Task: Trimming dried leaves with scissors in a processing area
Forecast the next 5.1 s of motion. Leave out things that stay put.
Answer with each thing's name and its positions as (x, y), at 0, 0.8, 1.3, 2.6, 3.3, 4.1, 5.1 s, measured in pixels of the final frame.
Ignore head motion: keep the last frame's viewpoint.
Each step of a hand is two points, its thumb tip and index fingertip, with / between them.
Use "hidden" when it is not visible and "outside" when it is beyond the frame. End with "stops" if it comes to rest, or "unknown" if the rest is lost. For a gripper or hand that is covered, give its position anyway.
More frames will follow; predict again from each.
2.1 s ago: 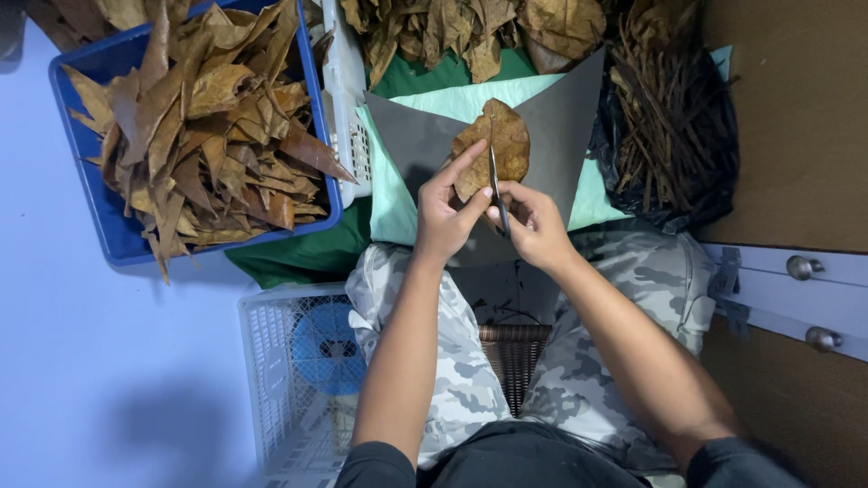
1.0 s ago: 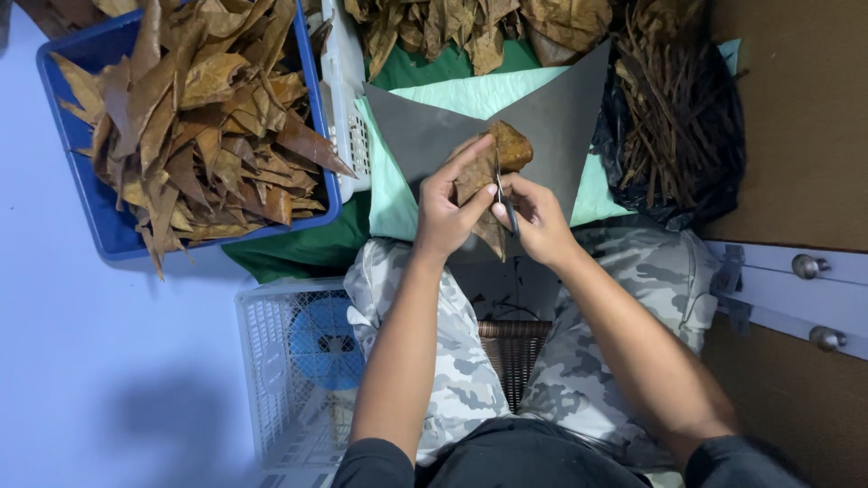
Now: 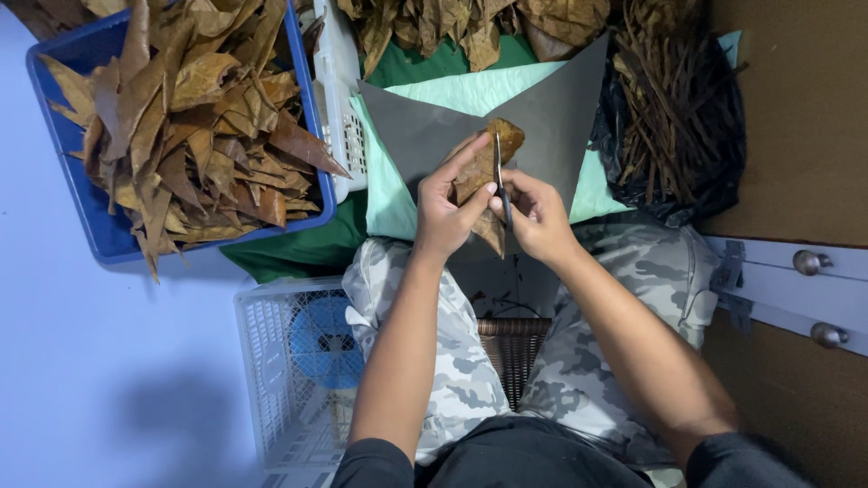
black-handled scissors: (502, 186) (507, 186) (509, 181) (507, 178) (514, 180) (515, 173) (522, 152)
dried brown leaf: (483, 183) (484, 187) (485, 188) (485, 189) (485, 190) (485, 191) (462, 179)
left hand: (495, 184)/(486, 137) (500, 190)/(497, 136) (500, 192)/(496, 139) (498, 190)/(495, 138) (499, 193)/(501, 142) (497, 196)/(502, 143) (468, 186)/(457, 196)
right hand: (489, 197)/(484, 181) (492, 189)/(487, 182) (497, 188)/(495, 176) (495, 190)/(495, 174) (500, 186)/(495, 178) (499, 182)/(496, 169) (533, 171)/(537, 139)

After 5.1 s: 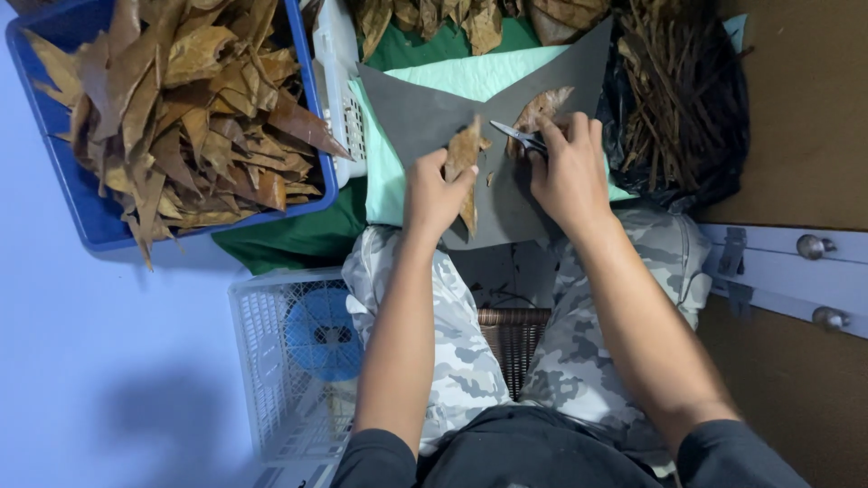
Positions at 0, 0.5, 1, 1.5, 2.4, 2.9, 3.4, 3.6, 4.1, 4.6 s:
dried brown leaf: (464, 165) (452, 158) (450, 145) (442, 144) hidden hidden (467, 182) (470, 175) (488, 166) (493, 165)
reddish-brown leaf half: (541, 111) (541, 111) (518, 119) (497, 125) (94, 61) hidden hidden hidden hidden hidden
left hand: (470, 172)/(458, 183) (465, 170)/(432, 133) (463, 175)/(463, 155) (454, 178)/(453, 149) (493, 190)/(493, 162) (492, 192)/(442, 151) (451, 196)/(454, 168) (447, 192)/(457, 177) (465, 199)/(462, 173) (466, 197)/(458, 184)
right hand: (536, 157)/(540, 124) (517, 151)/(520, 148) (512, 137)/(513, 138) (476, 152)/(468, 135) (89, 52)/(85, 71) (119, 118)/(53, 40) (485, 183)/(469, 166) (494, 159)/(488, 162) (528, 157)/(503, 138) (540, 160)/(550, 131)

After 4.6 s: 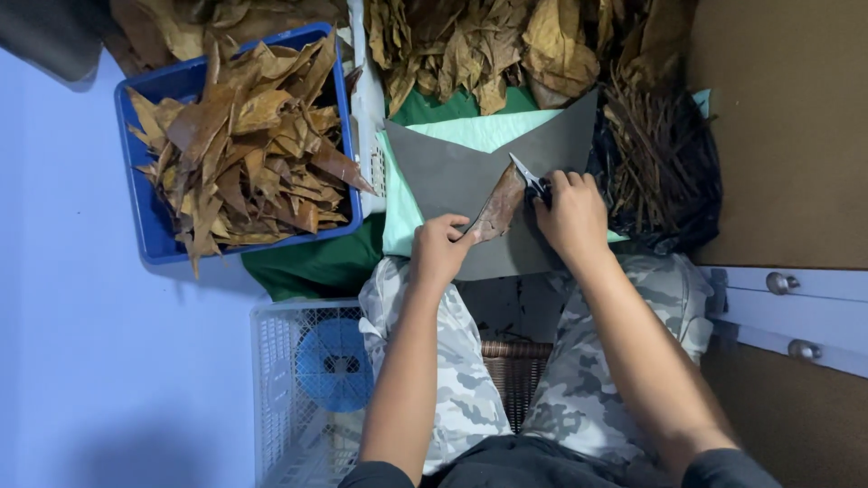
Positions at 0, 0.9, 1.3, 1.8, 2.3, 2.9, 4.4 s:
black-handled scissors: (533, 182) (507, 235) (510, 249) (503, 250) (499, 243) (494, 241) (488, 235)
dried brown leaf: (498, 206) (487, 182) (481, 181) (488, 177) (492, 177) (493, 176) (484, 167)
left hand: (474, 233)/(466, 222) (488, 225)/(486, 219) (488, 224)/(483, 216) (487, 222)/(486, 213) (491, 219)/(489, 207) (488, 215)/(486, 205) (484, 207)/(481, 199)
right hand: (541, 204)/(549, 180) (510, 259)/(504, 236) (511, 265)/(507, 254) (499, 256)/(501, 262) (498, 252)/(496, 253) (491, 249)/(492, 247) (489, 251)/(489, 235)

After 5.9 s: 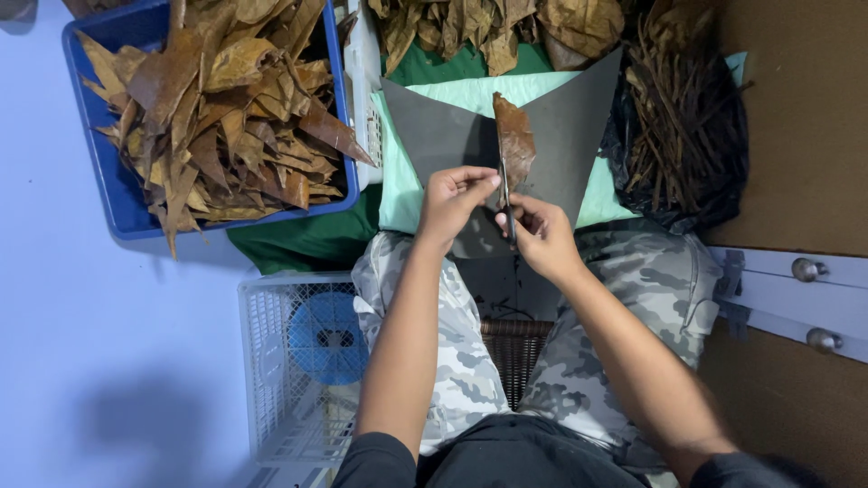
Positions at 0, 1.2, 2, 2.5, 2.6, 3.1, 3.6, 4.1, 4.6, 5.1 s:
dried brown leaf: (514, 144) (517, 134) (524, 128) (515, 130) (515, 127) (510, 131) (521, 140) (516, 140) stops
left hand: (498, 180)/(497, 173) (500, 166)/(499, 159) (506, 168)/(508, 164) (505, 165)/(504, 158) (504, 165)/(503, 158) (500, 161)/(502, 158) (505, 171)/(504, 170) (502, 172)/(501, 170) (504, 171)/(502, 167) (495, 164)/(493, 162)
right hand: (502, 216)/(503, 203) (501, 213)/(498, 202) (499, 204)/(493, 188) (499, 204)/(499, 208) (501, 204)/(501, 207) (497, 206)/(494, 194) (500, 205)/(502, 207) (501, 211)/(498, 196) stops

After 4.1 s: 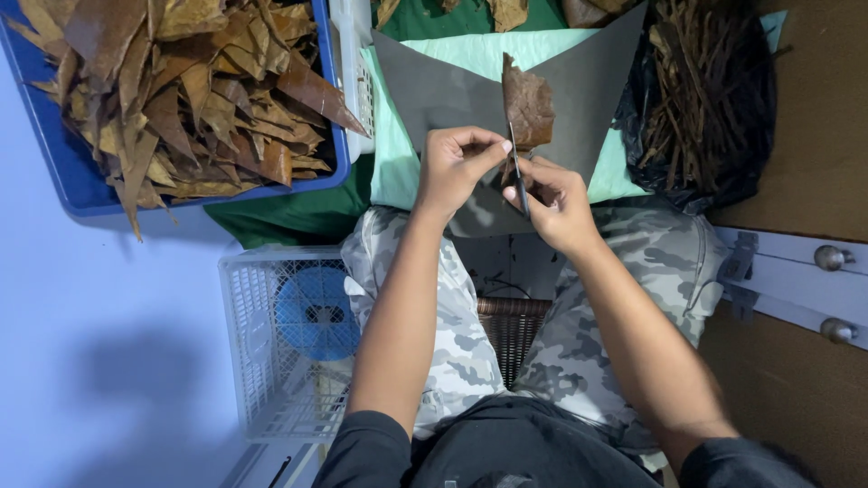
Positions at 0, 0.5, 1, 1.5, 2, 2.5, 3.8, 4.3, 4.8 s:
dried brown leaf: (528, 108) (525, 106) (521, 110) (531, 117) (535, 117) (534, 118) (533, 130) (534, 123) (545, 136)
left hand: (510, 144)/(509, 142) (512, 144)/(510, 139) (501, 134)/(499, 132) (509, 143)/(508, 139) (514, 146)/(513, 142) (515, 144)/(511, 140) (508, 132)/(500, 119) (512, 134)/(507, 134) (530, 137)/(527, 152)
right hand: (506, 188)/(503, 171) (504, 190)/(504, 175) (501, 191)/(498, 175) (503, 186)/(496, 170) (508, 179)/(499, 160) (508, 183)/(505, 164) (493, 190)/(489, 167) (517, 179)/(518, 148) (512, 186)/(514, 170)

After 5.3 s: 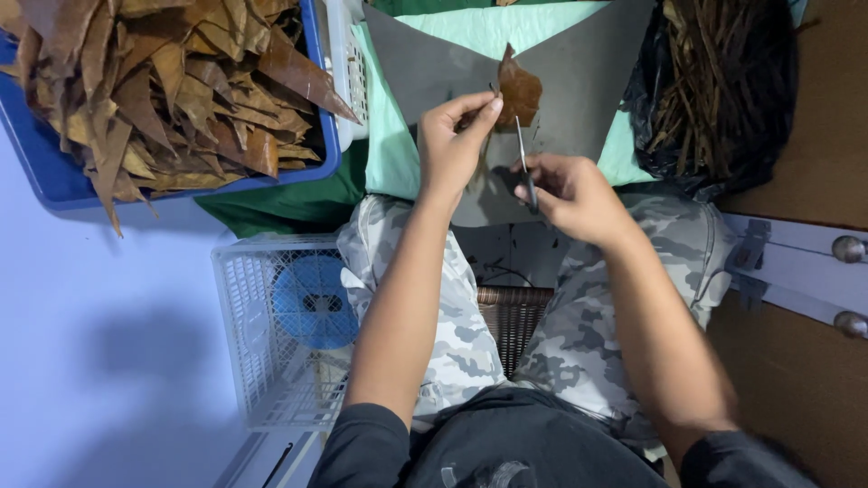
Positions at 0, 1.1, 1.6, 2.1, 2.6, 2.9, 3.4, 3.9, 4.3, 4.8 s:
black-handled scissors: (525, 165) (537, 138) (538, 136) (532, 134) (525, 140) (527, 141) (535, 146) (535, 141) (562, 98) (555, 102)
dried brown leaf: (517, 92) (537, 97) (541, 94) (536, 95) (530, 93) (530, 89) (516, 93) (520, 91) (516, 124) (510, 102)
left hand: (499, 101)/(500, 95) (524, 117)/(522, 108) (528, 116)/(527, 106) (524, 114)/(520, 101) (523, 109)/(520, 106) (524, 113)/(521, 105) (514, 112)/(520, 103) (520, 116)/(522, 107) (501, 104)/(495, 93) (477, 94)/(475, 84)
right hand: (519, 192)/(513, 173) (528, 155)/(514, 137) (524, 151)/(514, 126) (517, 156)/(513, 136) (514, 155)/(513, 128) (519, 147)/(517, 127) (526, 162)/(510, 152) (520, 154)/(510, 141) (567, 124)/(575, 78) (490, 140)/(516, 93)

